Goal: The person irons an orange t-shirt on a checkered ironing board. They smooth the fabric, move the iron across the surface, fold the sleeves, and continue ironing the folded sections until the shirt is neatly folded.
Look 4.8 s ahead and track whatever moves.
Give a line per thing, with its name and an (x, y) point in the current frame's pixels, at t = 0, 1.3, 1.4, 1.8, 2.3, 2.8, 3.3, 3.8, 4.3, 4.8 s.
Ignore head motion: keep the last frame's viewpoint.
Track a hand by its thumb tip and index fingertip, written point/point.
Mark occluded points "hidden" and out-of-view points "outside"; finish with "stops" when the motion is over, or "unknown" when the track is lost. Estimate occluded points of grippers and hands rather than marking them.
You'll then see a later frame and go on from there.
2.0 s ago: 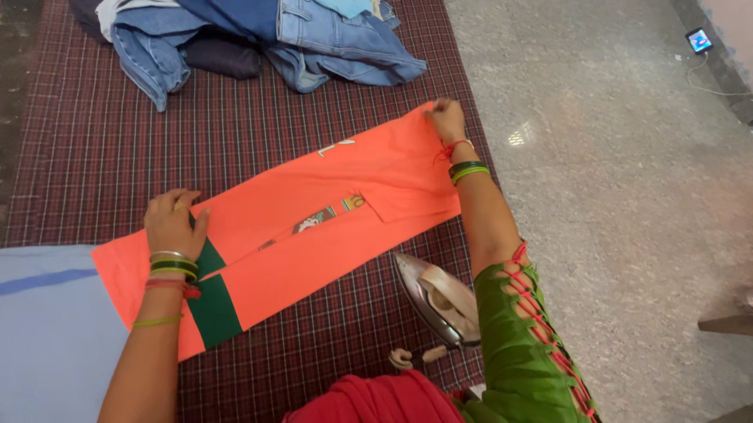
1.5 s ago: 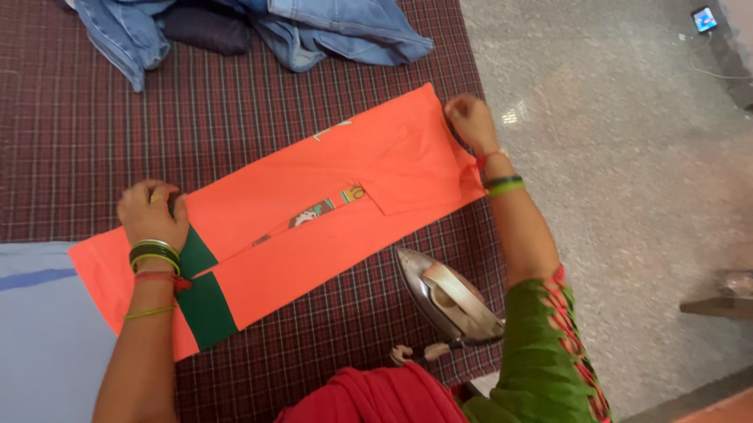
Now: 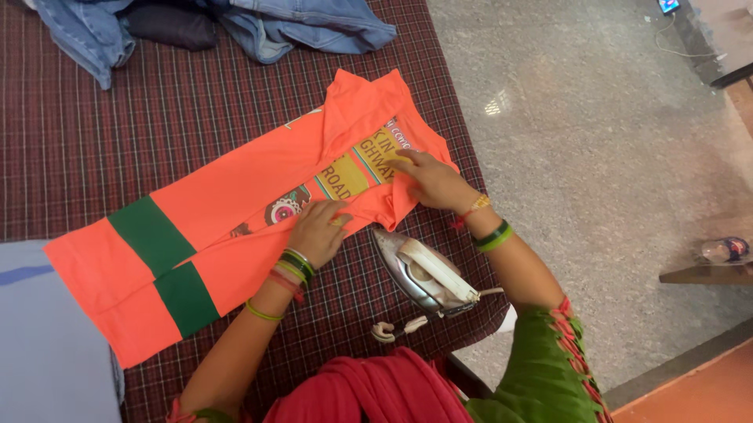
left hand: (343, 231)/(347, 218) (362, 213)/(370, 183) (360, 221)/(368, 194) (371, 235)/(381, 217) (384, 221)/(383, 214) (320, 150)/(298, 126) (353, 144)/(342, 117) (347, 148)/(346, 118) (341, 141)/(342, 121) (338, 138)/(338, 127)
right hand: (410, 192)/(394, 171) (439, 141)/(438, 143) (460, 175)/(463, 174) (454, 229)/(447, 206) (478, 211)/(477, 210) (436, 121)/(435, 118) (451, 147)/(450, 145) (424, 131)/(430, 122) (405, 99)/(407, 93) (389, 100)/(389, 77)

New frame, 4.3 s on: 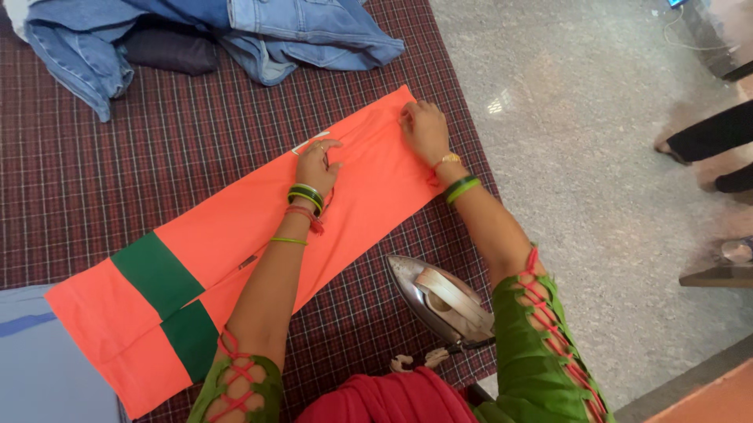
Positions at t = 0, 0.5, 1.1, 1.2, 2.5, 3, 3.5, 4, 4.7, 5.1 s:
orange t-shirt with green stripe: (259, 244) (260, 251) (258, 244) (258, 242) (266, 235) (261, 238) (266, 236) (268, 225) (261, 234) (260, 229)
silver iron with white handle: (442, 302) (442, 302) (442, 302) (442, 302) (363, 236) (348, 196) (376, 227) (365, 200) (352, 197) (349, 289)
left hand: (339, 165)/(338, 146) (335, 163)/(335, 152) (357, 175)/(343, 140) (356, 177)/(342, 141) (196, 298)/(188, 300) (195, 297)/(191, 294) (186, 290)/(168, 290) (135, 321)/(117, 316) (201, 316)/(196, 297) (220, 336)/(181, 302)
right hand: (402, 120)/(404, 113) (386, 122)/(384, 99) (393, 152)/(405, 116) (399, 157)/(408, 120) (354, 217)/(356, 211) (335, 163)/(352, 161) (370, 200)/(382, 193) (356, 170)/(368, 170) (343, 165)/(355, 163) (337, 266)/(343, 252)

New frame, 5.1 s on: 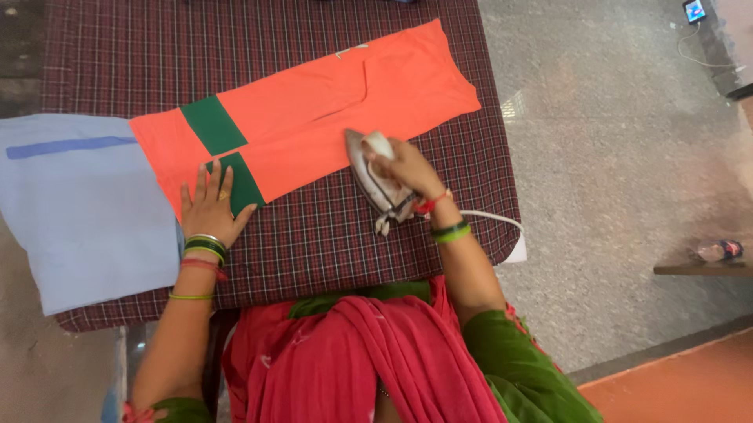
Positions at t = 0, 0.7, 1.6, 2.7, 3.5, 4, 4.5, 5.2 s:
orange t-shirt with green stripe: (306, 120) (299, 117) (301, 117) (301, 116) (309, 125) (313, 135) (307, 134) (303, 137)
silver iron with white handle: (379, 175) (341, 140) (302, 176) (232, 172) (412, 172) (437, 141) (443, 123) (451, 123)
left hand: (255, 205)/(227, 168) (242, 194)/(200, 159) (213, 192)/(183, 166) (196, 189)/(179, 165) (196, 198)/(178, 169) (284, 180)/(257, 146) (282, 180)/(256, 148) (280, 183)/(248, 152)
right hand: (372, 153)/(376, 151) (329, 109)/(342, 118) (287, 156)/(297, 158) (214, 159)/(230, 135) (410, 147)/(416, 147) (443, 107)/(447, 114) (454, 87)/(465, 94) (463, 86)/(472, 94)

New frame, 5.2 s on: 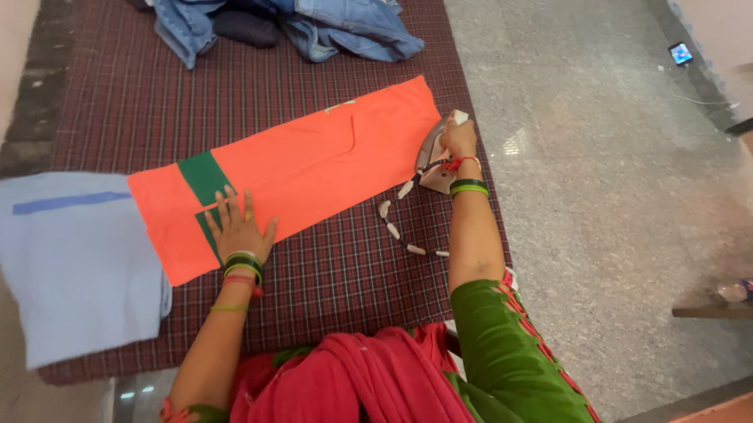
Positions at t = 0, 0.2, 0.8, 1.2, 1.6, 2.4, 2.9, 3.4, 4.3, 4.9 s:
orange t-shirt with green stripe: (292, 174) (292, 159) (294, 167) (303, 164) (345, 143) (358, 140) stops
silver iron with white handle: (444, 152) (443, 155) (440, 181) (442, 180) (439, 179) (441, 183) (327, 193) (279, 149) (299, 168) (320, 159)
left hand: (275, 218)/(244, 189) (270, 213)/(246, 186) (178, 230)/(139, 195) (177, 219)/(164, 194) (277, 153)/(257, 111) (323, 222)/(304, 187) (290, 231)/(287, 218) (272, 214)/(266, 200) (300, 231)/(297, 204) (299, 230)/(299, 209)
right hand: (451, 117)/(462, 123) (451, 124)/(460, 132) (450, 152)/(450, 157) (450, 150)/(450, 156) (445, 151)/(448, 157) (439, 161)/(444, 163) (321, 187)/(322, 168) (272, 135)/(278, 123) (296, 156)/(302, 139) (317, 141)/(326, 135)

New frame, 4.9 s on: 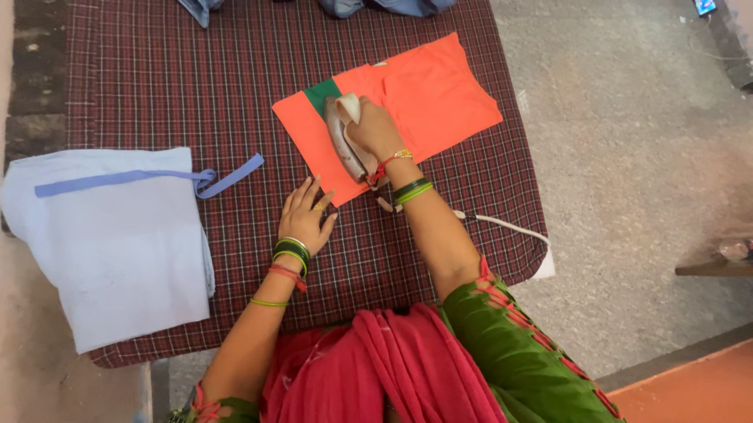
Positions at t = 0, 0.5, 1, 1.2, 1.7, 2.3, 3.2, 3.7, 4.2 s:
orange t-shirt with green stripe: (392, 110) (392, 110) (392, 110) (392, 110) (382, 125) (343, 149) (353, 135) (358, 148) (356, 149)
silver iron with white handle: (352, 139) (360, 115) (376, 133) (376, 128) (399, 144) (409, 189) (487, 166) (483, 170) (477, 171)
left hand: (333, 214)/(331, 192) (327, 208)/(327, 187) (331, 209)/(323, 188) (317, 171)/(304, 149) (329, 170)/(310, 137) (268, 207)/(243, 166) (402, 134)/(378, 100) (297, 113)/(288, 106) (283, 121)/(277, 121)
right hand: (350, 119)/(358, 112) (361, 97)/(367, 87) (379, 116)/(386, 105) (379, 109)/(385, 101) (401, 124)/(408, 117) (408, 174)/(404, 159) (494, 167)/(498, 151) (488, 167)/(493, 150) (483, 170)/(488, 152)

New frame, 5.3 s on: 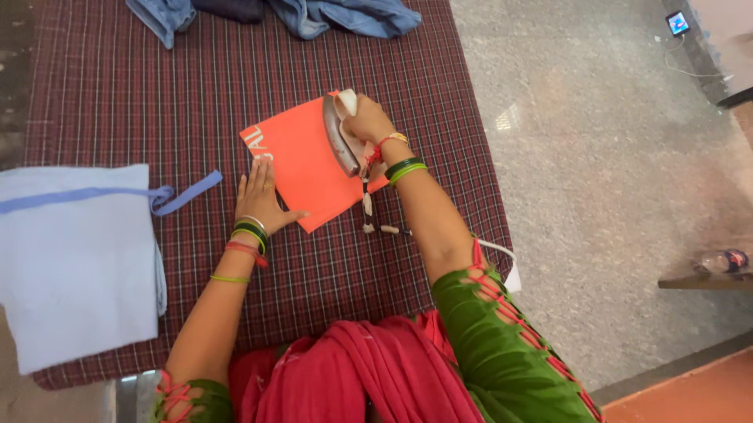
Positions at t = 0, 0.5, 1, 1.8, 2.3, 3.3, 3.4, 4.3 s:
silver iron with white handle: (349, 134) (388, 199) (294, 209) (274, 169) (303, 191) (310, 167) (308, 153) (336, 123)
left hand: (307, 215)/(269, 159) (312, 234)/(268, 174) (280, 228)/(246, 191) (288, 220)/(246, 185) (292, 219)/(256, 180) (295, 183)/(270, 151) (299, 188)/(273, 154) (294, 191)/(269, 160)
right hand: (347, 125)/(350, 107) (386, 192)/(388, 175) (280, 205)/(292, 176) (256, 146)/(273, 138) (289, 179)/(306, 159) (296, 142)/(316, 135) (291, 125)/(310, 123) (329, 99)/(341, 92)

